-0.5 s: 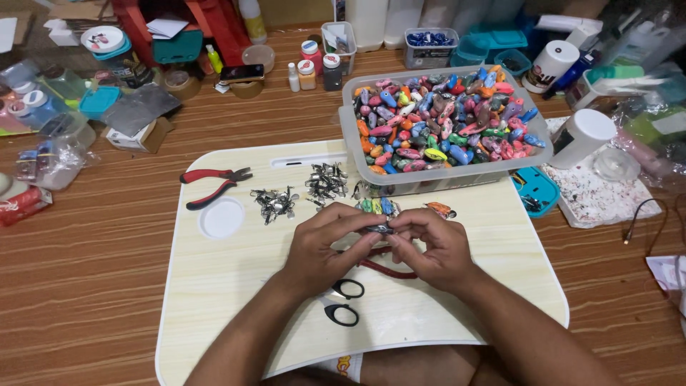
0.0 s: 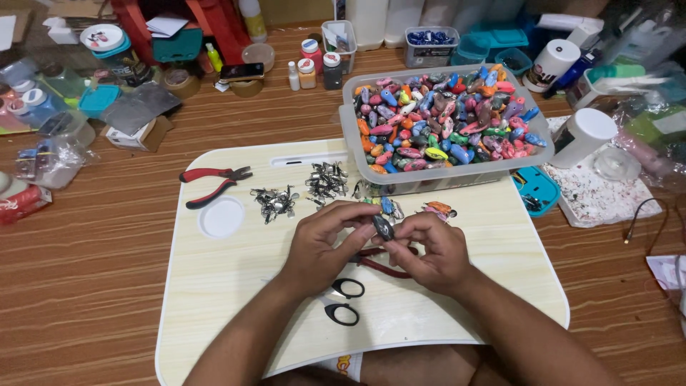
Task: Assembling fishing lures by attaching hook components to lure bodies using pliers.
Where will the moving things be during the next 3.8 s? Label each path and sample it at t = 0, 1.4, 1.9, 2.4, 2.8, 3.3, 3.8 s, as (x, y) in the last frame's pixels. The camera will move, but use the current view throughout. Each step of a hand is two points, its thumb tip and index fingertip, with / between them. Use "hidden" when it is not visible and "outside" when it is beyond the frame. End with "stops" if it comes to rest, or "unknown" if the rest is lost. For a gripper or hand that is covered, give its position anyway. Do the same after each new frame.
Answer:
dark gray lure body: (383, 227) (356, 216) (359, 230) (363, 235) (370, 240) (387, 265) (399, 287)
red-handled long-nose pliers: (373, 258) (364, 256) (406, 239) (408, 241) (412, 243) (413, 258) (416, 269)
left hand: (373, 229)/(378, 208) (365, 231)/(356, 195) (368, 242)/(367, 216) (370, 248)/(371, 230) (377, 257)/(380, 236) (389, 285)/(399, 265) (393, 302)/(413, 292)
right hand: (391, 243)/(399, 231) (385, 274)/(384, 250) (406, 249)/(392, 238) (407, 248)/(391, 237) (409, 248)/(393, 240) (401, 268)/(415, 267) (423, 278)/(425, 279)

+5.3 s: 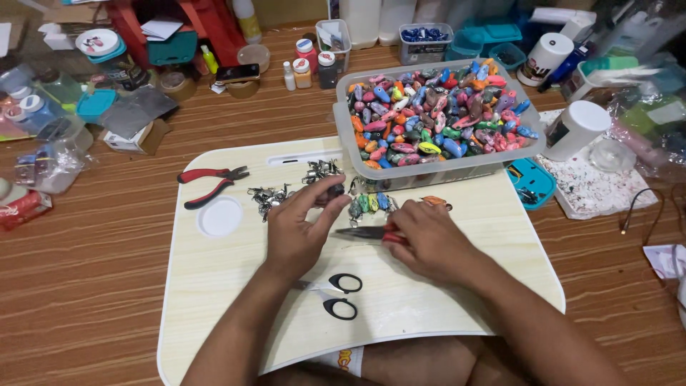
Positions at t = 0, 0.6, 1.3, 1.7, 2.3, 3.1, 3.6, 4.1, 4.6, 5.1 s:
dark gray lure body: (336, 192) (351, 203) (359, 205) (368, 213) (369, 212) (364, 202) (363, 203) (362, 211) (366, 207) (366, 216)
red-handled long-nose pliers: (381, 233) (357, 253) (364, 255) stops
left hand: (346, 200)/(342, 178) (360, 214)/(355, 191) (366, 218)/(360, 190) (375, 226)/(373, 199) (369, 220)/(373, 197) (366, 218)/(363, 185) (366, 220)/(363, 191) (363, 222)/(363, 200) (359, 214)/(358, 193) (366, 222)/(368, 204)
right hand: (393, 248)/(394, 229) (362, 267)/(361, 243) (369, 216)/(368, 205) (376, 216)/(376, 211) (381, 215)/(379, 203) (375, 214)/(376, 206) (374, 213)/(371, 207) (374, 213)/(372, 212) (385, 206)/(377, 203) (383, 225)/(382, 207)

